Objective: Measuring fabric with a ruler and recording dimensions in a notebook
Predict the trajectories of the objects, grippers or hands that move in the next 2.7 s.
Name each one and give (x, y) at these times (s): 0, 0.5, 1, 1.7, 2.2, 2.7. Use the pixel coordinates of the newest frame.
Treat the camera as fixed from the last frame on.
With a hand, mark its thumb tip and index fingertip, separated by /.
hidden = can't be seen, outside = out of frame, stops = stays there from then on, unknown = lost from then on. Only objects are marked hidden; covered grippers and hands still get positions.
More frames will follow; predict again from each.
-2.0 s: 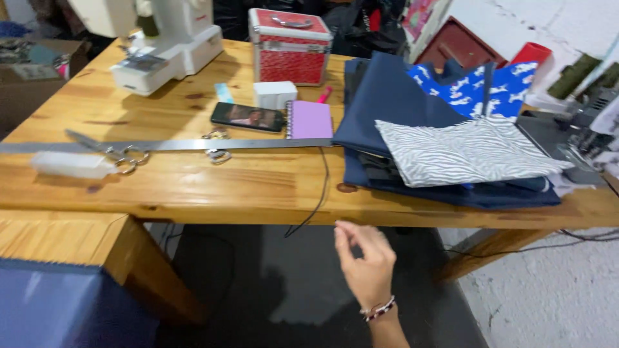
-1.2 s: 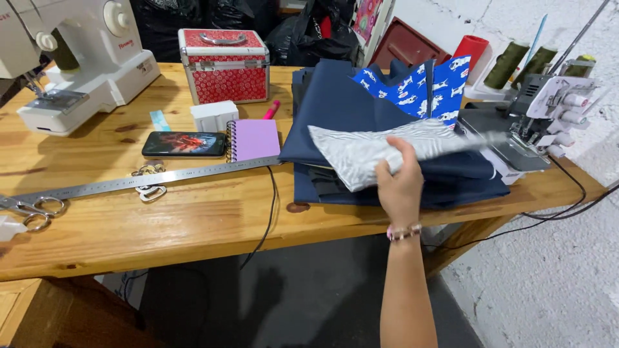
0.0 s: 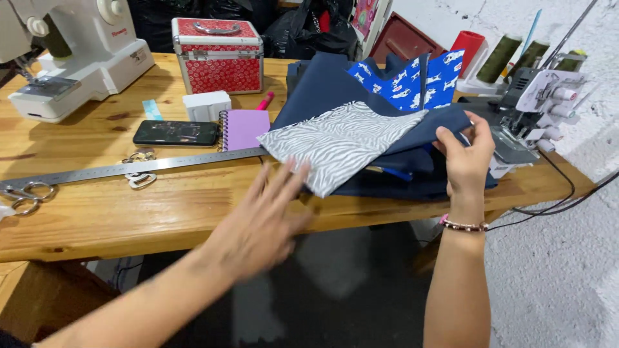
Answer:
zebra-print fabric piece: (339, 143) (343, 114) (311, 112) (347, 115) (339, 138) hidden
folded navy fabric piece: (363, 102) (387, 115) (363, 108) (390, 120) (375, 158) hidden
blue dog-print fabric: (411, 83) (411, 83) (429, 91) (417, 26) (314, 52) (126, 100)
left hand: (292, 249)/(307, 218) (358, 166)/(364, 137) (322, 131)/(313, 150) (331, 176)/(332, 174) (340, 165)/(337, 153) outside
right hand: (443, 128)/(459, 116) (431, 123)/(442, 101) (424, 126)/(443, 126) (427, 51)/(443, 52) unknown

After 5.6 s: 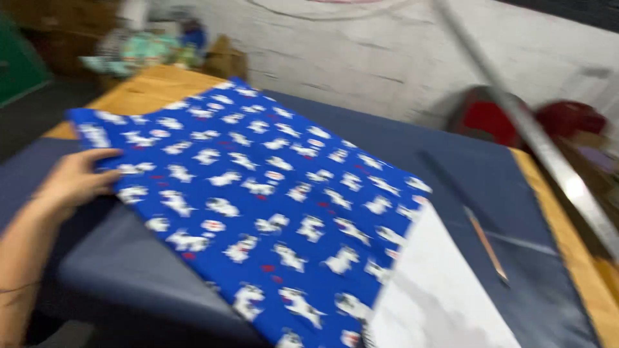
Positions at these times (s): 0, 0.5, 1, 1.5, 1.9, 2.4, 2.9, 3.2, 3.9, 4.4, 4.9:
blue dog-print fabric: (266, 198) (255, 193) (257, 188) (257, 188) (257, 188) (256, 198) (256, 197) (245, 192) (232, 233) (240, 227) (262, 209)
long metal ruler: hidden (297, 160) (301, 163) (344, 196) (357, 203) (356, 191) (422, 150) (462, 145) (430, 117) (452, 95) (404, 141)
left hand: (123, 175)/(122, 153) (225, 152)/(222, 132) (262, 146)/(257, 127) (267, 150)/(262, 129) (268, 152)/(261, 136) (272, 176)/(221, 149) (294, 179)/(274, 143) (426, 207)/(399, 169) (276, 180)/(291, 177) (382, 207)/(391, 175) (150, 248)/(173, 236)

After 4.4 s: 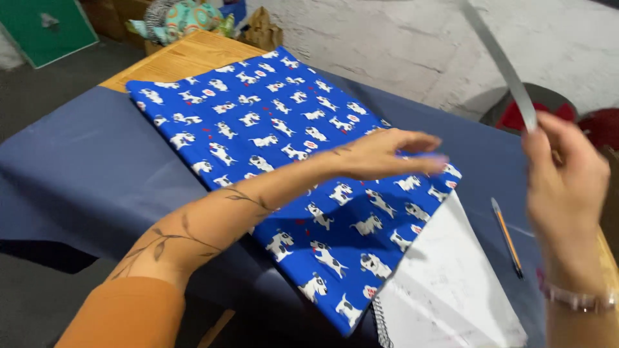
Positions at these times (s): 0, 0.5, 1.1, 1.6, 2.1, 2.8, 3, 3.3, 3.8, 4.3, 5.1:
blue dog-print fabric: (295, 169) (305, 165) (291, 154) stops
long metal ruler: (508, 72) (450, 115) (242, 119) (168, 218) (178, 229) (174, 247) (179, 251) (180, 257) (182, 257) (173, 251) (167, 240)
left hand: (431, 159)/(436, 141) (209, 185)/(227, 178) (212, 150)/(198, 117) (64, 250)/(29, 261) (177, 252)/(188, 214) (189, 262)/(205, 234) (188, 267)/(203, 239) (197, 269)/(206, 246) (198, 270)/(204, 250) (210, 284)/(202, 244) (193, 261)/(185, 241)
right hand: (533, 132)/(528, 118) (463, 58)/(459, 68) (196, 129)/(225, 124) (417, 158)/(408, 148) (424, 188)/(401, 178) (438, 176)/(431, 164) (435, 181)/(425, 172) (434, 184)/(424, 176) (433, 184)/(425, 175) (427, 199)/(418, 182) (431, 183)/(427, 181)

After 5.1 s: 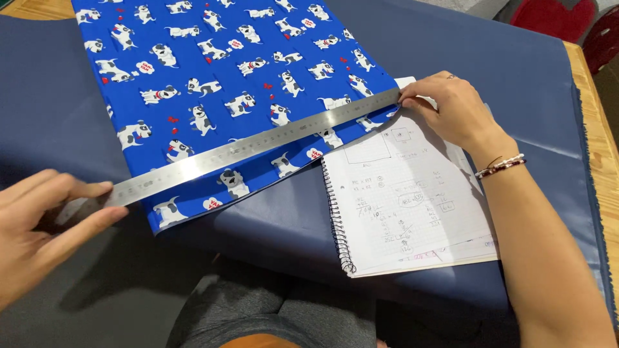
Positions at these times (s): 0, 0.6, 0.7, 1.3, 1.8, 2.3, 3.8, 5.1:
blue dog-print fabric: (227, 82) (227, 82) (227, 82) (227, 82) (227, 82) (227, 82) (176, 116) (155, 113)
long metal ruler: (106, 198) (70, 222) (78, 220) (147, 228) (146, 227) (280, 69) (393, 68) (378, 77)
left hand: (119, 217)/(107, 197) (70, 247)/(62, 224) (76, 242)/(71, 222) (100, 250)/(78, 244) (93, 253)/(73, 246) (231, 89)/(195, 62) (44, 167)/(56, 125) outside
right hand: (407, 102)/(402, 101) (408, 110)/(371, 102) (405, 112)/(373, 108) (402, 116)/(394, 109) (415, 118)/(393, 109) (356, 99)/(339, 51) (473, 122)/(478, 102) (228, 53)/(240, 63)

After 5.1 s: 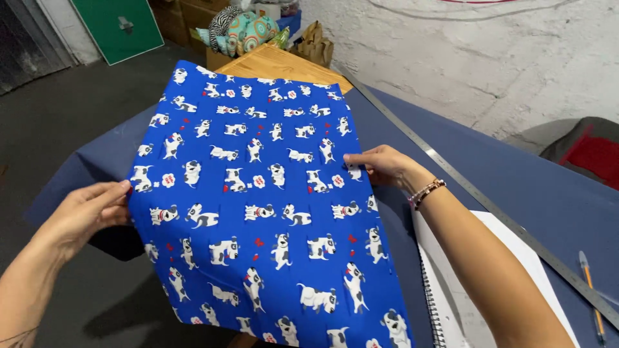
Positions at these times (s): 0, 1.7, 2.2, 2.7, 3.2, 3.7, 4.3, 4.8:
orange ballpoint pen: (591, 292) (591, 292) (591, 292) (591, 292) (599, 291) outside (580, 264) outside

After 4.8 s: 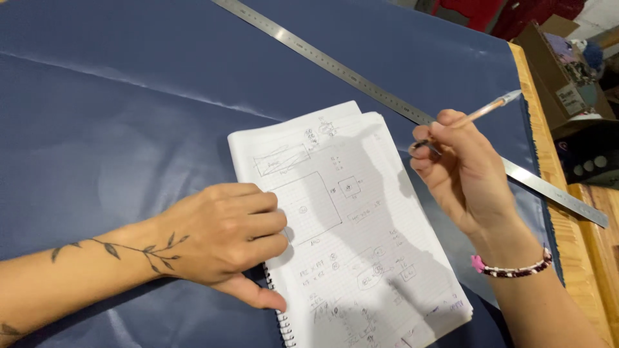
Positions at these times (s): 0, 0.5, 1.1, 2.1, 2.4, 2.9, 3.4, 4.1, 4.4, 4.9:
orange ballpoint pen: (466, 119) (431, 109) (477, 105) (422, 118) (435, 125) (421, 138) stops
left hand: (289, 310)/(257, 248) (299, 296)/(242, 258) outside/(241, 251) (258, 314)/(317, 245) (278, 263)/(314, 241) (276, 262)/(312, 239) (273, 268)/(312, 241) (271, 272)/(310, 240) (271, 280)/(311, 241) (271, 274)/(311, 241)
right hand: (433, 128)/(446, 124) (381, 126)/(394, 124) (426, 107)/(442, 108) (368, 156)/(381, 148) (365, 153)/(375, 153) (356, 158)/(358, 158) stops

